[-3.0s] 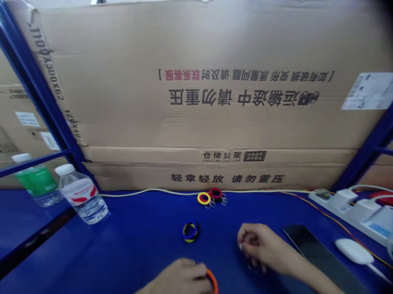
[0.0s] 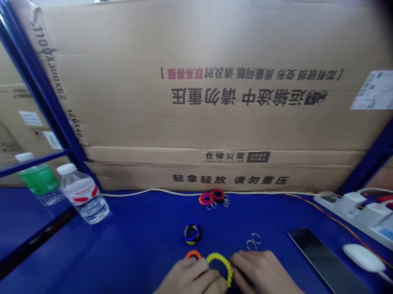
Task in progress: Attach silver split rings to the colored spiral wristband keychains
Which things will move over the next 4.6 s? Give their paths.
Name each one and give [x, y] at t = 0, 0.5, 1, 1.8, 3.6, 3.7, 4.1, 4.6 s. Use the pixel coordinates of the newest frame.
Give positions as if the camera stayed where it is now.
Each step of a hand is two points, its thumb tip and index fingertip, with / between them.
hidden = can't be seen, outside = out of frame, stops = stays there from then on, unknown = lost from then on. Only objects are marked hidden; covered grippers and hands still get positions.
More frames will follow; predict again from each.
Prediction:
yellow spiral wristband: [219, 270] [196, 266] [172, 262] stops
red spiral wristband: [206, 198] [206, 198] [206, 198] [209, 202] hidden hidden [171, 230] [173, 238]
silver split ring: [214, 205] [214, 205] [214, 205] [217, 210] [233, 255] [234, 270] [238, 291] [233, 277]
right hand: [233, 270]/[237, 281] [236, 247]/[242, 247] [241, 240]/[241, 242] [242, 235]/[238, 239] [226, 255]/[234, 278] [230, 271]/[232, 275] [248, 289]/[237, 280] [236, 266]/[234, 270]

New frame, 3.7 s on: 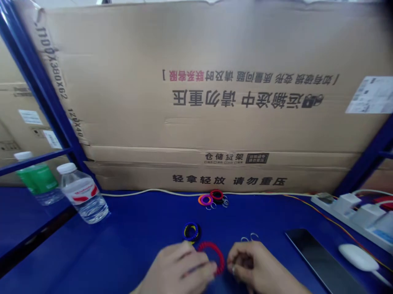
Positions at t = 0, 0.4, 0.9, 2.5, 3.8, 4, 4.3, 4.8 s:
purple spiral wristband: [206, 199] [206, 199] [206, 199] [211, 255] hidden hidden [169, 230] [168, 236]
silver split ring: [233, 270] [237, 290] [232, 276] hidden [235, 266] stops
silver split ring: [213, 206] [213, 206] [213, 206] [223, 264] [238, 252] [246, 236] [241, 250] [237, 238]
right hand: [230, 270]/[231, 274] [247, 288]/[237, 279] [235, 265]/[233, 269] [224, 260]/[226, 267] [233, 246]/[243, 271] [236, 230]/[240, 240] [235, 248]/[241, 249] [237, 235]/[238, 241]

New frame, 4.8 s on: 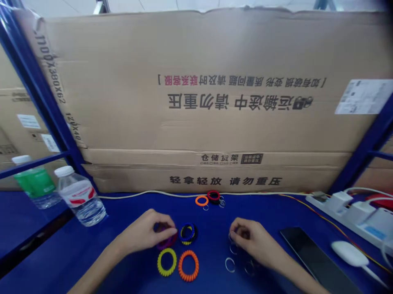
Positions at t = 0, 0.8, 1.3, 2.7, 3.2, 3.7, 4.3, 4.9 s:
orange spiral wristband: [201, 201] [199, 207] [200, 247] [214, 257] [213, 268] [210, 272] [192, 265] [190, 261]
silver split ring: [232, 237] [230, 231] [229, 228] stops
silver split ring: [206, 207] [208, 214] [214, 250] [226, 250] [227, 267] [233, 245] [219, 244] [220, 246]
left hand: [177, 228]/[175, 235] [200, 214]/[200, 214] [202, 253]/[206, 254] [221, 278]/[217, 283] unknown
right hand: [231, 234]/[233, 239] [231, 229]/[223, 223] [222, 256]/[213, 258] [220, 247]/[234, 267] [224, 264]/[228, 276] [225, 239]/[232, 248] [224, 246]/[224, 244] [229, 244]/[216, 243]

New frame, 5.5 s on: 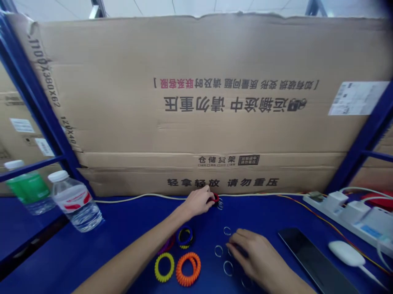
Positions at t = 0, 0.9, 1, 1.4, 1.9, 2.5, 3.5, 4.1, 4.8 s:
red spiral wristband: [213, 198] [200, 256] [201, 259] [205, 260] [207, 263] [213, 269] hidden [166, 265] [167, 263]
silver split ring: [217, 216] [215, 250] [215, 252] [216, 252] [220, 257] [225, 263] [235, 252] [247, 275] [262, 284]
left hand: [215, 203]/[214, 199] [205, 265]/[208, 263] [205, 266]/[209, 265] [209, 273]/[211, 271] [209, 276]/[211, 269] [215, 285]/[218, 280] unknown
right hand: [232, 243]/[231, 251] [224, 267]/[211, 267] [224, 270]/[212, 268] [219, 258]/[217, 270] [223, 265]/[217, 265] [225, 262]/[230, 282] [225, 248]/[231, 259] [255, 274]/[251, 275] [264, 270]/[259, 266]

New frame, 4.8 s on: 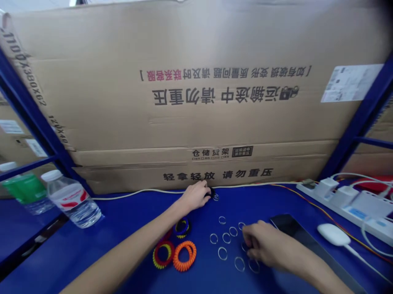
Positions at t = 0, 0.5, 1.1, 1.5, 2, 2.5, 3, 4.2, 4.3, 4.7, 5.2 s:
black spiral wristband: [209, 192] [201, 236] [204, 247] [206, 249] [207, 255] [216, 271] [178, 245] hidden hidden hidden hidden
black spiral wristband: hidden [207, 193] [207, 193] [207, 193] [207, 193] [207, 193] [207, 193] [198, 235] [198, 240] [201, 236] [204, 241]
silver split ring: [216, 196] [214, 240] [216, 239] [219, 246] [218, 247] [230, 229] [225, 275] [223, 268] stops
silver split ring: hidden [214, 198] [214, 198] [214, 198] [214, 198] [214, 198] [214, 198] [210, 239] [211, 241] [212, 243] [218, 238]
left hand: [211, 197]/[211, 194] [204, 247]/[207, 243] [205, 259]/[210, 252] [208, 261]/[211, 253] [209, 263]/[212, 259] [210, 274]/[211, 270] [187, 247]/[186, 242] [201, 247]/[204, 244] [201, 252]/[205, 250] [202, 252]/[208, 248] [206, 257]/[211, 255]
right hand: [255, 253]/[251, 250] [219, 246]/[212, 246] [212, 233]/[217, 249] [218, 245]/[214, 251] [214, 243]/[217, 258] [221, 226]/[228, 238] [232, 274]/[225, 267] [217, 246]/[210, 252] [214, 243]/[213, 252] [214, 234]/[212, 238] [214, 234]/[223, 251]

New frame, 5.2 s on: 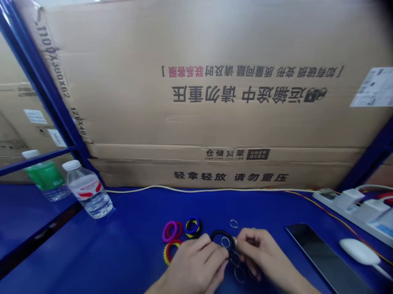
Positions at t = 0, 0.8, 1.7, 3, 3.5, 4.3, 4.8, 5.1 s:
black spiral wristband: [222, 244] [199, 231] hidden hidden hidden hidden [201, 241] [199, 234]
left hand: [223, 262]/[229, 260] [201, 245]/[202, 246] [210, 252]/[209, 215] unknown
right hand: [231, 238]/[239, 257] [238, 240]/[243, 239] [237, 234]/[232, 217] unknown

